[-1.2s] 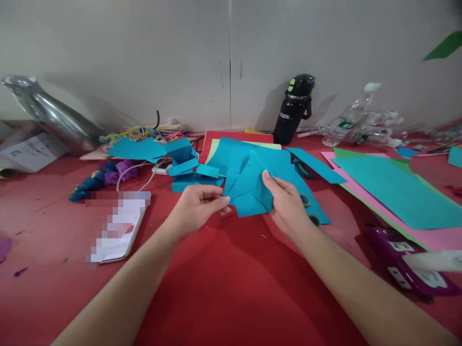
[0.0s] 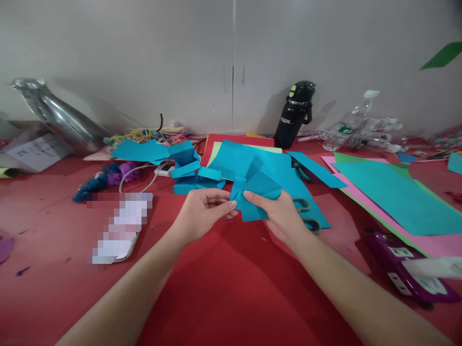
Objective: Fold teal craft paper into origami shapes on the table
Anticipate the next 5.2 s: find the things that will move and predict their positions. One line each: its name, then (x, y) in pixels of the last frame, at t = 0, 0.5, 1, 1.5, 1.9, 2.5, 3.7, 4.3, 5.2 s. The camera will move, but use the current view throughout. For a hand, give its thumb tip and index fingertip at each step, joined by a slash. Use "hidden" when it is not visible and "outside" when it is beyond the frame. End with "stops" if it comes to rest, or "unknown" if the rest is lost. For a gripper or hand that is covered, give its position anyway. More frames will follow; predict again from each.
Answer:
creased teal origami paper: (255, 189) (241, 172) (260, 177) (252, 179) (251, 180) (248, 193) (243, 203) (246, 206) (247, 207)
left hand: (237, 203)/(234, 201) (231, 191)/(224, 189) (246, 200)/(245, 200) (240, 198)/(233, 198) (235, 200)/(229, 201) (212, 193)/(223, 193) (234, 202)/(232, 193) (238, 202)/(235, 193) (240, 202)/(238, 196)
right hand: (246, 191)/(247, 185) (276, 168)/(268, 168) (245, 191)/(251, 189) (251, 189)/(253, 183) (267, 175)/(270, 174) (262, 187)/(254, 187) (239, 204)/(248, 205) (244, 199)/(243, 201) (246, 199)/(246, 203)

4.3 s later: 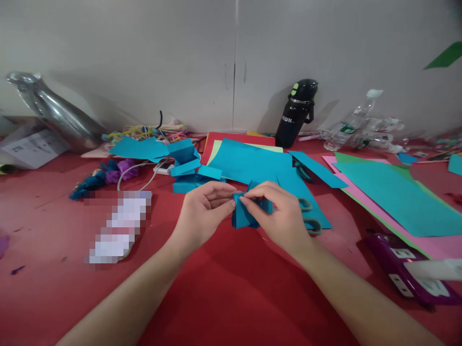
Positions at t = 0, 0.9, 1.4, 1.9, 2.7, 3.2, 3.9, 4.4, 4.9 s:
creased teal origami paper: (248, 206) (249, 206) (237, 183) (244, 193) (249, 189) (249, 188) (251, 187) (248, 190) (243, 193)
left hand: (239, 202)/(236, 192) (241, 202)/(239, 195) (215, 178)/(208, 172) (222, 183)/(216, 177) (229, 189)/(223, 183) (228, 188)/(222, 182) (233, 196)/(230, 188) (231, 206)/(231, 198) (244, 203)/(245, 199)
right hand: (245, 199)/(244, 201) (247, 199)/(247, 203) (265, 176)/(266, 177) (246, 196)/(248, 192) (255, 181)/(257, 186) (254, 182)/(255, 186) (256, 185)/(259, 188) (250, 191)/(253, 197) (245, 196)/(245, 200)

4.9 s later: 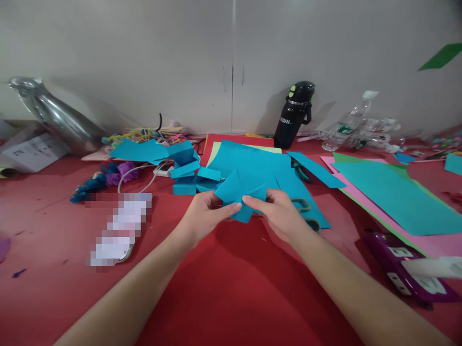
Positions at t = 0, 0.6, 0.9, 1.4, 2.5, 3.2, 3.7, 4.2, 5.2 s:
creased teal origami paper: (242, 194) (246, 190) (253, 186) (231, 213) (233, 203) (237, 205) (239, 216) (240, 215) (240, 199)
left hand: (243, 204)/(244, 200) (237, 209)/(228, 211) (234, 201)/(232, 210) (218, 183)/(221, 187) (228, 191)/(225, 190) (226, 193)/(226, 189) (229, 198)/(230, 194) (232, 200)/(232, 196) (226, 191)/(224, 186)
right hand: (244, 197)/(244, 201) (249, 195)/(248, 195) (254, 193)/(250, 189) (249, 215)/(230, 213) (243, 198)/(246, 187) (245, 199)/(250, 193) (250, 191)/(252, 201) (253, 189)/(252, 199) (247, 194)/(246, 194)

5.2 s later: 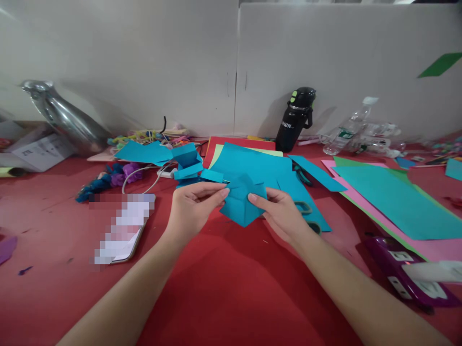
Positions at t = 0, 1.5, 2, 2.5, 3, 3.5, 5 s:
creased teal origami paper: (243, 201) (246, 205) (248, 201) (234, 191) (242, 203) stops
left hand: (230, 192)/(227, 187) (236, 204)/(228, 206) (238, 201)/(233, 198) (219, 192)/(211, 186) (234, 202)/(225, 200) (234, 204)/(224, 201) (236, 204)/(228, 204)
right hand: (250, 195)/(248, 196) (249, 199)/(253, 203) (244, 201)/(245, 190) (259, 189)/(261, 185) (251, 199)/(253, 205) (256, 190)/(252, 196) (255, 189)/(273, 205)

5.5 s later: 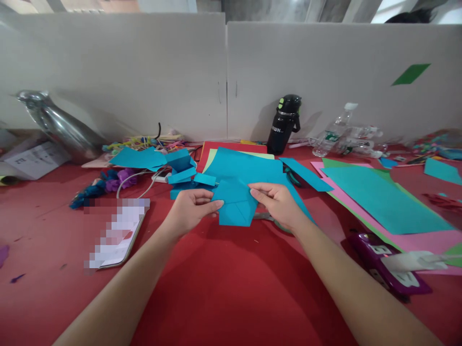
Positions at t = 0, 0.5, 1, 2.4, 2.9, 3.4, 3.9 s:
creased teal origami paper: (235, 202) (234, 201) (243, 212) (233, 208) (238, 212) (230, 201) (229, 198)
left hand: (224, 203)/(219, 202) (224, 201)/(217, 201) (234, 212)/(228, 210) (223, 203)/(215, 214) (227, 205)/(220, 217) (219, 198)/(216, 206) (218, 196)/(213, 207)
right hand: (250, 191)/(244, 185) (246, 195)/(251, 204) (235, 212)/(240, 210) (246, 194)/(243, 203) (246, 191)/(254, 206) (244, 197)/(244, 204) (243, 200)/(249, 207)

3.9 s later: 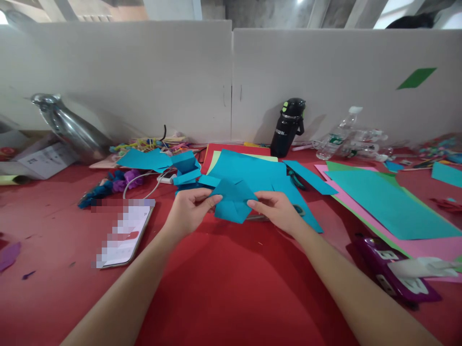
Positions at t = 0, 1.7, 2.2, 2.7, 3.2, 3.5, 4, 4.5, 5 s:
creased teal origami paper: (234, 200) (236, 207) (238, 203) (227, 200) (220, 197) (222, 196) (233, 209) (233, 206) (236, 199)
left hand: (223, 197)/(218, 209) (227, 194)/(226, 192) (227, 193)/(225, 188) (221, 191)/(218, 198) (209, 182)/(208, 185) (215, 188)/(211, 187) (232, 204)/(231, 196) (229, 201)/(227, 194) (230, 201)/(228, 190)

